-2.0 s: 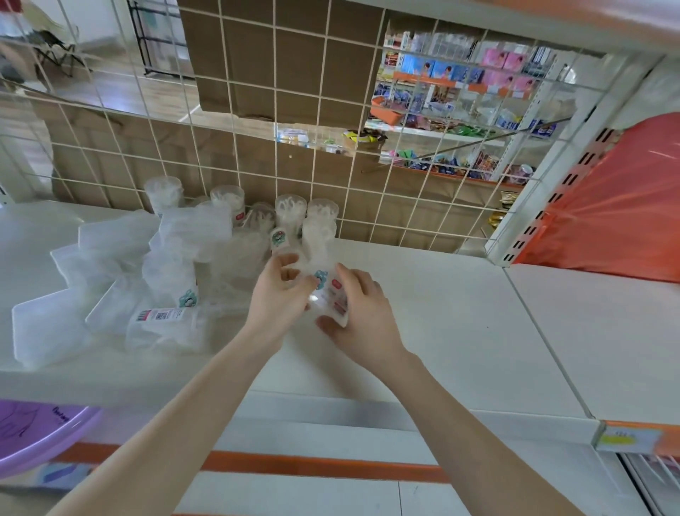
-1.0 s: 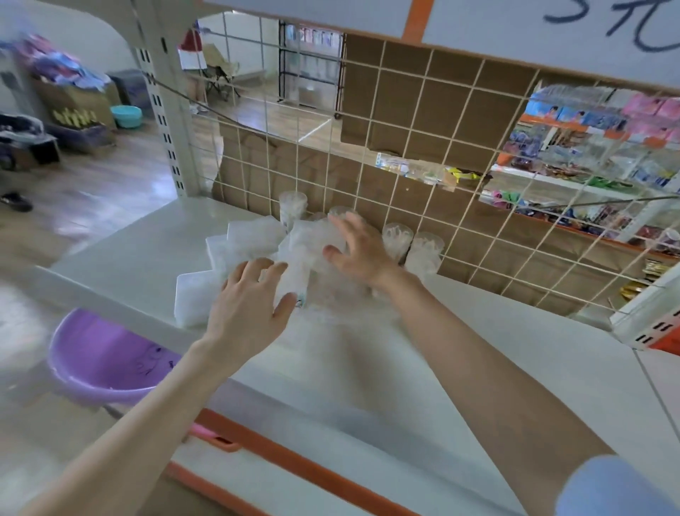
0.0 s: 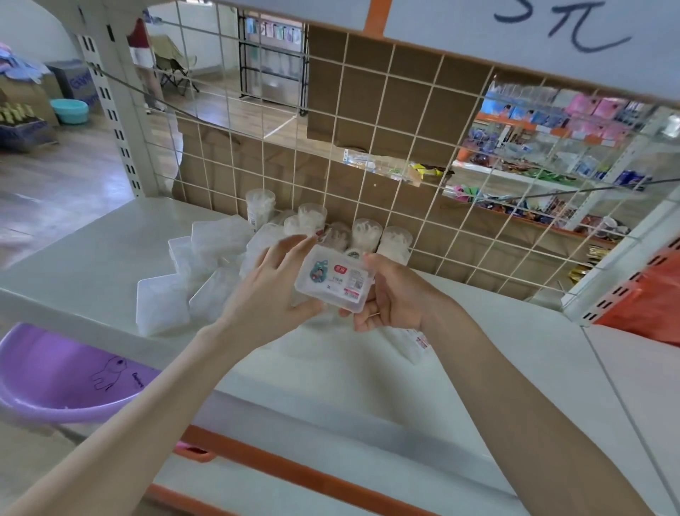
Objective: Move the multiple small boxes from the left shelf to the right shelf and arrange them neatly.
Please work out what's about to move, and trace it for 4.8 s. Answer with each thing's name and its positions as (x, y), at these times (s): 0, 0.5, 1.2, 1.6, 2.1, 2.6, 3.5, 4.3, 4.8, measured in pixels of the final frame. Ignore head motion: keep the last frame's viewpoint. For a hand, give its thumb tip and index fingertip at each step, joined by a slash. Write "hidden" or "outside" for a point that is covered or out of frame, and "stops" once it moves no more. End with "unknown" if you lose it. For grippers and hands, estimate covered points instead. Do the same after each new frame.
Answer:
small clear plastic box with label: (409, 340) (409, 340) (409, 340) (409, 340) (409, 340) (409, 340) (409, 340) (409, 340) (438, 341)
small clear plastic box with label: (335, 279) (361, 339) (370, 347) stops
small clear plastic box with label: hidden (268, 246) (268, 246) (268, 246) (268, 246) (323, 260) (350, 292) (413, 365) (523, 406)
left hand: (319, 307)/(310, 241) (357, 357)/(351, 301) (364, 347)/(360, 308) (267, 295)/(256, 270) (236, 298)/(225, 267) (286, 289)/(279, 253) (330, 312)/(320, 254) (389, 380)/(403, 331) (441, 355)/(454, 322)
right hand: (358, 257)/(335, 291) (397, 297)/(393, 294) (409, 328)/(406, 297) (307, 271)/(309, 238) (289, 263)/(287, 242) (348, 245)/(338, 260) (357, 299)/(358, 294) (412, 390)/(410, 345) (511, 424)/(527, 393)

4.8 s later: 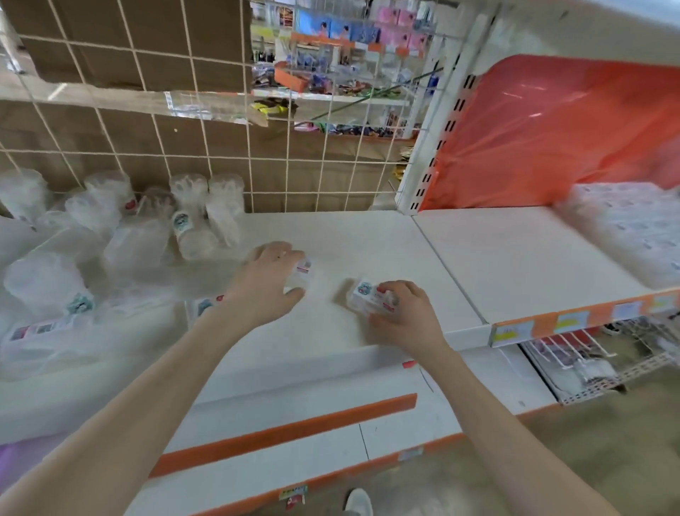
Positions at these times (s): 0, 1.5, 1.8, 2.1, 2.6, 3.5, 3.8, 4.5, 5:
small clear plastic box with label: (293, 273) (595, 303) (609, 275) (625, 235) (659, 223) outside stops
small clear plastic box with label: (371, 298) (653, 320) (669, 285) outside outside outside outside outside outside
left hand: (300, 285)/(303, 250) (594, 319)/(567, 281) (601, 290)/(586, 260) (617, 248)/(606, 224) (651, 236)/(641, 211) outside/(673, 212) stops
right hand: (370, 315)/(376, 286) (625, 335)/(623, 306) (643, 303)/(643, 278) (657, 257)/(658, 234) (675, 236)/(672, 215) outside outside outside outside

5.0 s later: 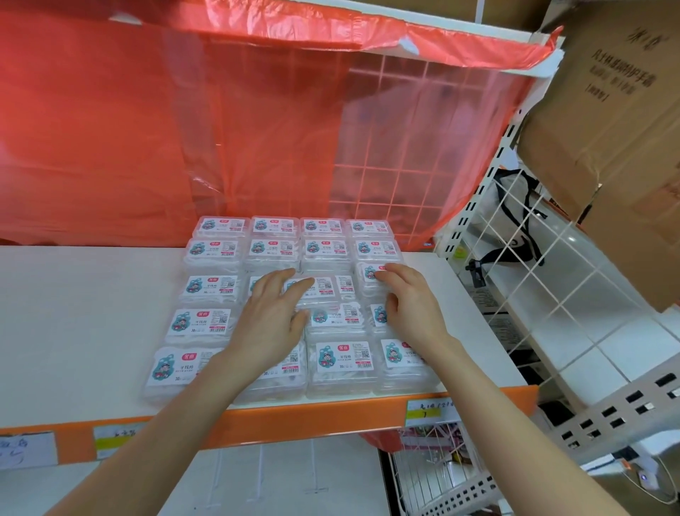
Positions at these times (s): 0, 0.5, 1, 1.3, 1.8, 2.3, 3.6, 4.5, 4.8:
small clear plastic box with label: (313, 289) (319, 287) (331, 276) (331, 274) (330, 274) (313, 274) hidden hidden hidden
left hand: (305, 303)/(310, 270) (332, 323)/(327, 281) (338, 307)/(337, 270) (342, 310)/(338, 270) (329, 301)/(329, 263) (114, 310)/(105, 279) outside outside outside
right hand: (397, 298)/(380, 275) (393, 297)/(379, 273) (390, 295)/(378, 271) (390, 295)/(378, 272) (389, 293)/(375, 268) (168, 293)/(172, 267) outside outside outside

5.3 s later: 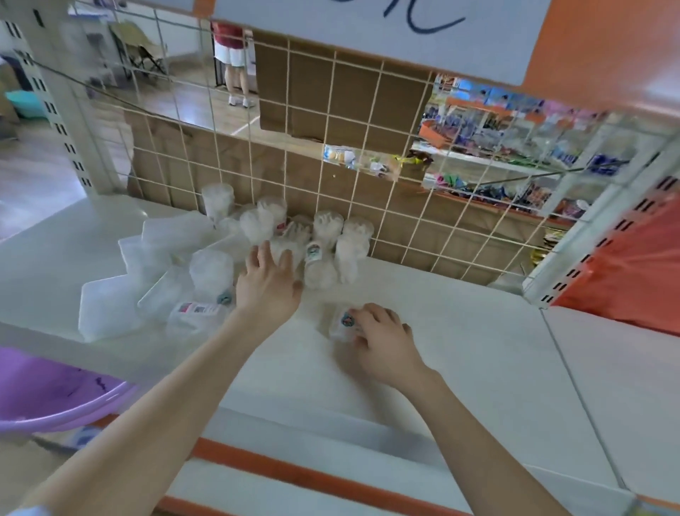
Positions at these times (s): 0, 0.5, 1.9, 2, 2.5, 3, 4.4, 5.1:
small clear plastic box with label: (350, 323) (357, 323) (340, 336) (356, 332) (366, 328) (361, 332) outside outside
small clear plastic box with label: (284, 253) (276, 253) (304, 305) (301, 310) (314, 341) (311, 348) outside outside
left hand: (297, 277)/(284, 253) (295, 266)/(283, 248) (297, 304)/(295, 286) (292, 307)/(292, 282) (302, 317)/(313, 310) (308, 365)/(305, 313) outside outside
right hand: (362, 336)/(347, 308) (368, 336)/(363, 304) (318, 345)/(336, 301) (348, 339)/(360, 304) (367, 345)/(375, 310) (366, 347)/(371, 315) outside outside

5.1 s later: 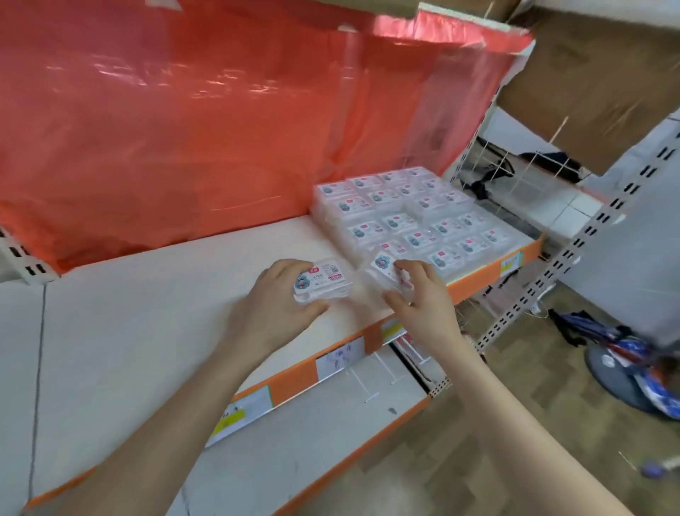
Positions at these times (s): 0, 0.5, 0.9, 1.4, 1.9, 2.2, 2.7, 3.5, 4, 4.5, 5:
small clear plastic box with label: (390, 271) (413, 230) (408, 217) (417, 220) (410, 216) (407, 216) stops
small clear plastic box with label: (321, 281) (339, 272) (351, 272) (348, 277) (348, 277) (348, 277) (348, 277) (338, 279) (324, 267) (369, 234) (374, 232)
left hand: (323, 303)/(313, 265) (344, 284)/(334, 255) (367, 270)/(350, 246) (413, 260)/(395, 241) (410, 262)/(392, 243) (408, 264)/(393, 242) (409, 263)/(394, 242) (346, 286)/(332, 255) (336, 276)/(316, 247) (380, 245)/(363, 217) (399, 251)/(381, 225)
right hand: (387, 293)/(393, 264) (414, 248)/(414, 225) (413, 233)/(407, 210) (422, 247)/(409, 233) (424, 232)/(402, 226) (423, 228)/(397, 218) (419, 225)/(403, 219) stops

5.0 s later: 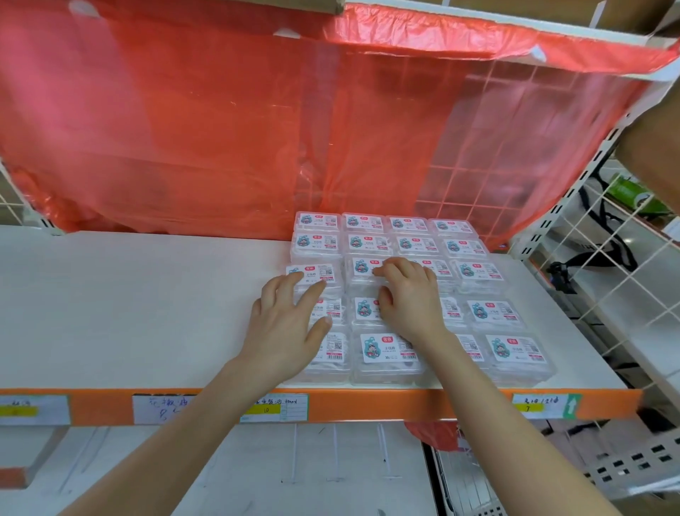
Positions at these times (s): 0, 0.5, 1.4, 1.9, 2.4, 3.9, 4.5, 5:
left hand: (326, 310)/(321, 271) (331, 307)/(325, 265) (312, 294)/(309, 258) (142, 314)/(133, 287) outside outside outside outside
right hand: (390, 291)/(379, 274) (389, 292)/(379, 274) (369, 277)/(359, 258) (194, 295)/(193, 270) outside outside outside outside

